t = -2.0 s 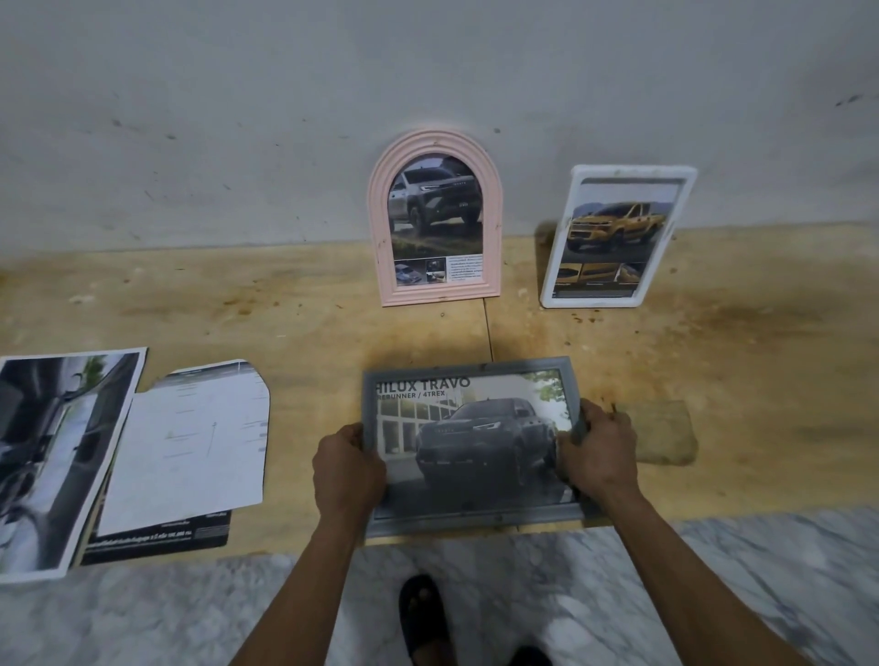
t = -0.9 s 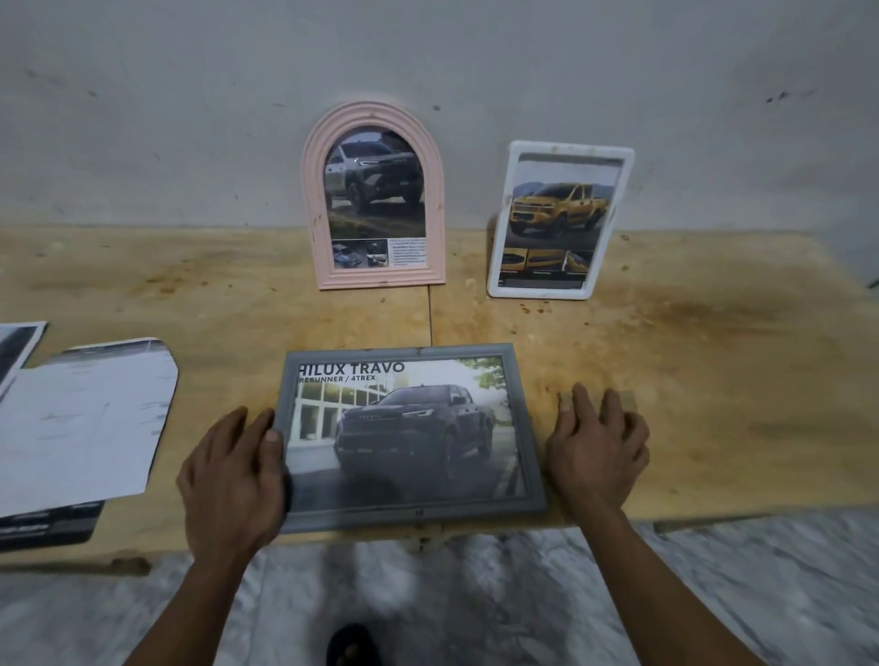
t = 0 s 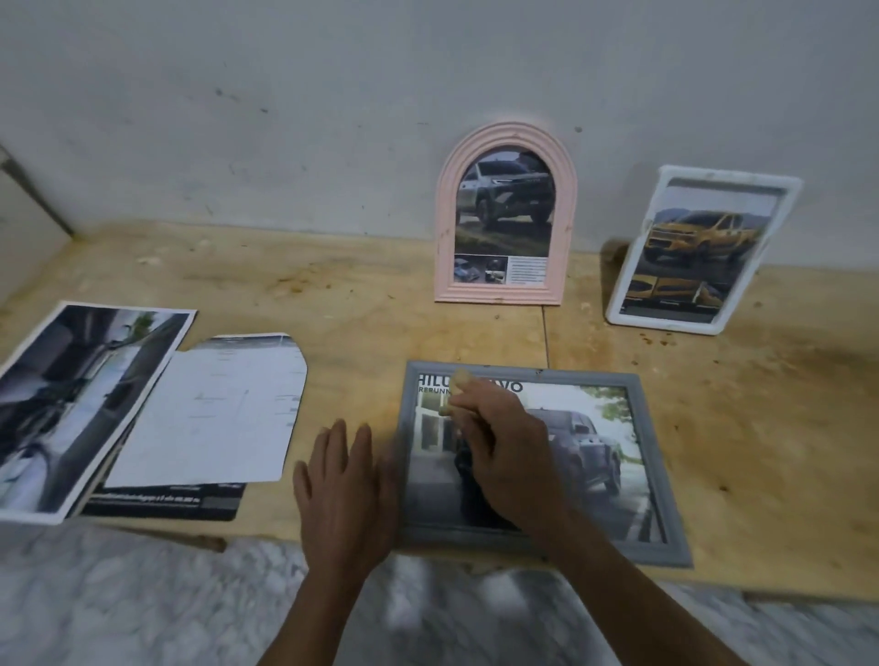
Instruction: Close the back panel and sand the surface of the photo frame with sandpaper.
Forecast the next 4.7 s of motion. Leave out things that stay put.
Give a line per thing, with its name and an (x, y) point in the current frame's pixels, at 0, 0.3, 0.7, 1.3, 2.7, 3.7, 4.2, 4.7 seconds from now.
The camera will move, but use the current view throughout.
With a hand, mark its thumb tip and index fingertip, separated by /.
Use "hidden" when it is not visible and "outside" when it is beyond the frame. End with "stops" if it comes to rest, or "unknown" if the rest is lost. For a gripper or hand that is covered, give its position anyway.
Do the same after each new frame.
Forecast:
brown sandpaper piece: (463, 389) (405, 403) (403, 407) (397, 391) (467, 374) (580, 382) (611, 385) (439, 362)
left hand: (383, 458)/(366, 430) (382, 464)/(365, 437) (383, 460)/(364, 432) (385, 462)/(362, 427) (412, 417)/(406, 372) stops
right hand: (459, 410)/(454, 399) (402, 432)/(393, 419) (412, 433)/(393, 421) (397, 383)/(404, 392) (473, 363)/(467, 374) (596, 387)/(578, 372) (623, 393)/(619, 382) (443, 354)/(441, 345)

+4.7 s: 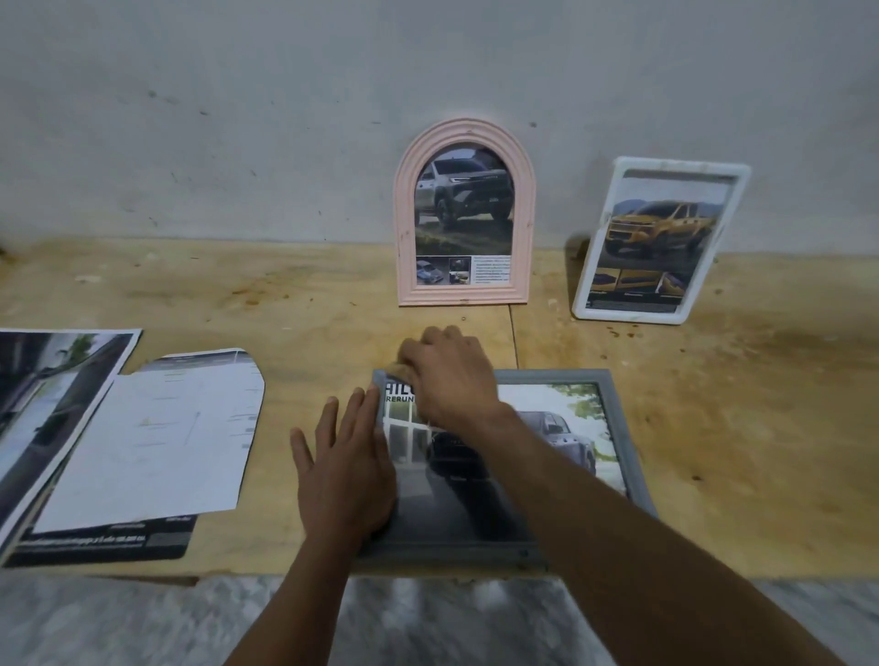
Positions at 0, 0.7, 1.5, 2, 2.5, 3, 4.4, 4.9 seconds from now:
brown sandpaper piece: (401, 369) (551, 376) (602, 410) (625, 473) (644, 512) (627, 525) (423, 523) (411, 519)
left hand: (377, 424)/(367, 382) (374, 425)/(367, 386) (381, 428)/(374, 388) (375, 431)/(373, 392) (379, 433)/(374, 392) (374, 431)/(371, 389) (371, 431)/(370, 389) (380, 391)/(387, 355)
right hand: (405, 360)/(403, 351) (566, 379)/(556, 369) (626, 436)/(596, 420) (645, 513)/(626, 505) (659, 550)/(633, 546) (650, 602)/(618, 527) (411, 600)/(384, 528) (405, 598)/(373, 534)

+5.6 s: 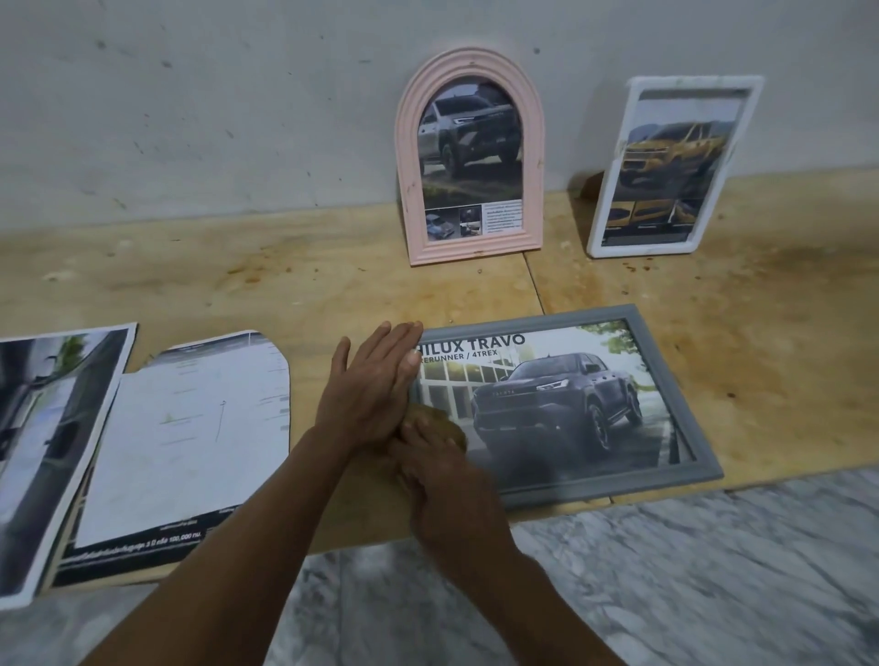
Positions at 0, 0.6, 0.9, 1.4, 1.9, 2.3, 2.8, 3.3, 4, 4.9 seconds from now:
brown sandpaper piece: (434, 428) (439, 363) (546, 338) (596, 339) (486, 348) (459, 367) (604, 348) (522, 377) (563, 393) (479, 445)
left hand: (409, 355)/(416, 321) (398, 344)/(412, 320) (423, 366)/(404, 321) (447, 424)/(410, 363) (446, 422)/(410, 363) (445, 422)/(405, 364) (449, 424)/(433, 364) (445, 414)/(435, 368) (442, 412)/(436, 366) (437, 410)/(436, 367)
right hand: (412, 481)/(387, 450) (444, 385)/(416, 368) (570, 326)/(561, 304) (601, 344)/(590, 329) (484, 347)/(480, 342) (471, 386)/(458, 382) (637, 381)/(597, 354) (506, 397)/(502, 399) (575, 449)/(547, 419) (485, 496)/(459, 494)

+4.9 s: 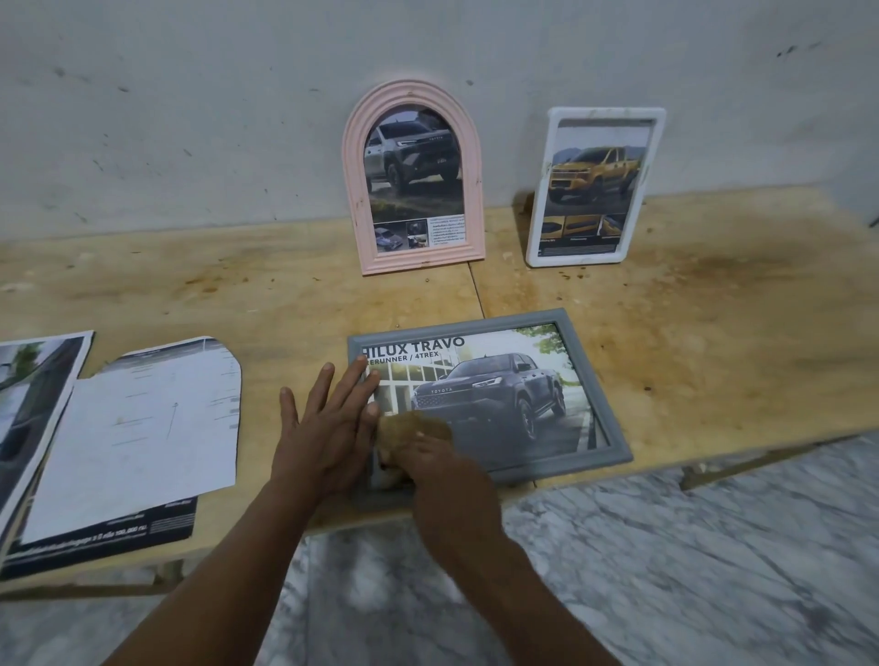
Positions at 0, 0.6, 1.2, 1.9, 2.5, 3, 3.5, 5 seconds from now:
gray rectangular photo frame: (478, 402) (478, 402) (478, 402) (478, 402) (481, 403) (487, 393) (355, 325) (197, 199)
brown sandpaper piece: (408, 434) (557, 412) (542, 381) (637, 348) (644, 354) stops
left hand: (372, 404)/(378, 367) (371, 403)/(379, 365) (377, 406)/(378, 369) (384, 407)/(377, 369) (371, 405)/(348, 415) (403, 378)/(342, 383) (213, 363)/(143, 349) (124, 204)/(81, 196)
right hand: (413, 480)/(392, 481) (596, 460)/(565, 448) (578, 407)/(556, 402) (655, 373)/(635, 364) (589, 375)/(590, 388) (577, 370)/(592, 354) (487, 297)/(515, 256) (273, 192)/(314, 182)

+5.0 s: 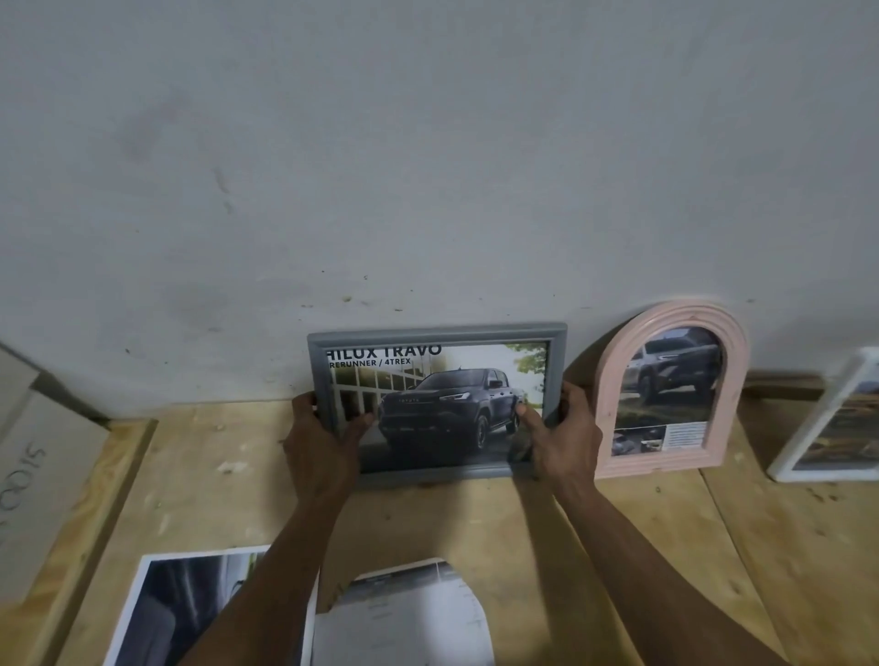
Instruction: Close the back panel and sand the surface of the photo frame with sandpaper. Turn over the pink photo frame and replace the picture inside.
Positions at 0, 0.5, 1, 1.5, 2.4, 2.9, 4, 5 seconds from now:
pink arched photo frame: (669, 390) (669, 390) (669, 390) (667, 392) (750, 518) outside outside outside
arch-cut truck picture: (669, 391) (669, 391) (669, 391) (659, 393) (701, 498) hidden hidden hidden
left hand: (373, 414)/(325, 397) (375, 409)/(328, 391) (427, 431)/(364, 408) (634, 453)/(579, 410) (702, 571)/(656, 539) outside outside outside
right hand: (519, 403)/(554, 384) (524, 401)/(557, 381) (591, 464)/(624, 419) (716, 431)/(762, 395) outside outside outside outside/(813, 645)

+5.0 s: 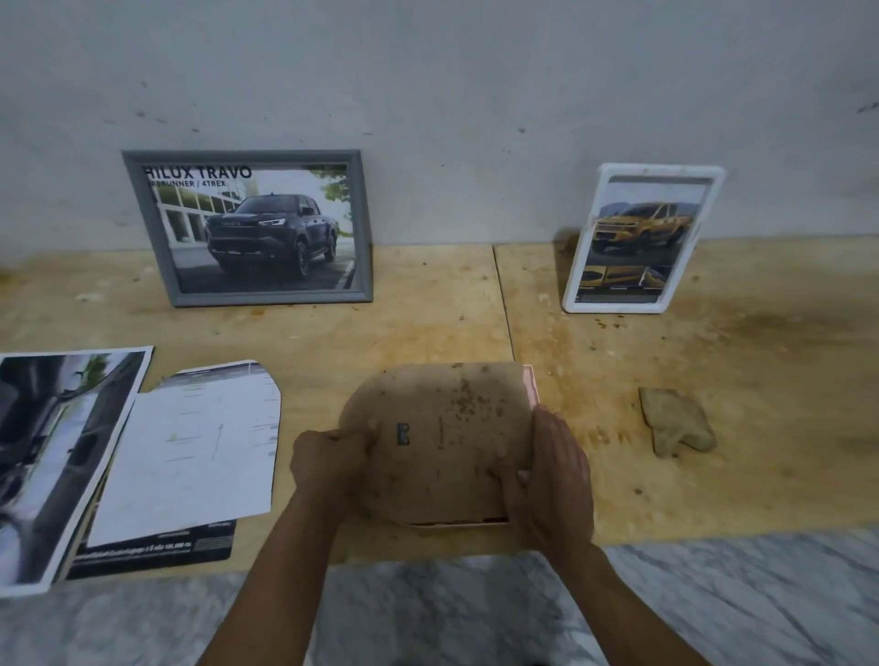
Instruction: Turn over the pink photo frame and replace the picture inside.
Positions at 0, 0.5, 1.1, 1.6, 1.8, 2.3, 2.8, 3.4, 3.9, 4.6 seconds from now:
brown arched backing board: (435, 444) (401, 440) (418, 404) (463, 316) (466, 300) stops
arch-cut truck picture: hidden (449, 477) (449, 477) (449, 477) (449, 477) (449, 477) (449, 477) (442, 444) (439, 436) (444, 395)
left hand: (373, 419)/(358, 448) (327, 419)/(319, 430) (330, 381)/(337, 389) (430, 317)/(381, 313) (431, 310)/(392, 298) (435, 316)/(398, 302) (411, 344)/(376, 328) (411, 464)/(365, 437) (408, 467)/(365, 445) (404, 442)/(398, 430)
right hand: (503, 450)/(540, 411) (516, 445)/(536, 411) (515, 386)/(531, 361) (523, 322)/(547, 301) (522, 311)/(537, 293) (513, 310)/(536, 296) (528, 343)/(535, 325) (513, 452)/(535, 430) (511, 444)/(522, 453) (533, 441)/(527, 452)

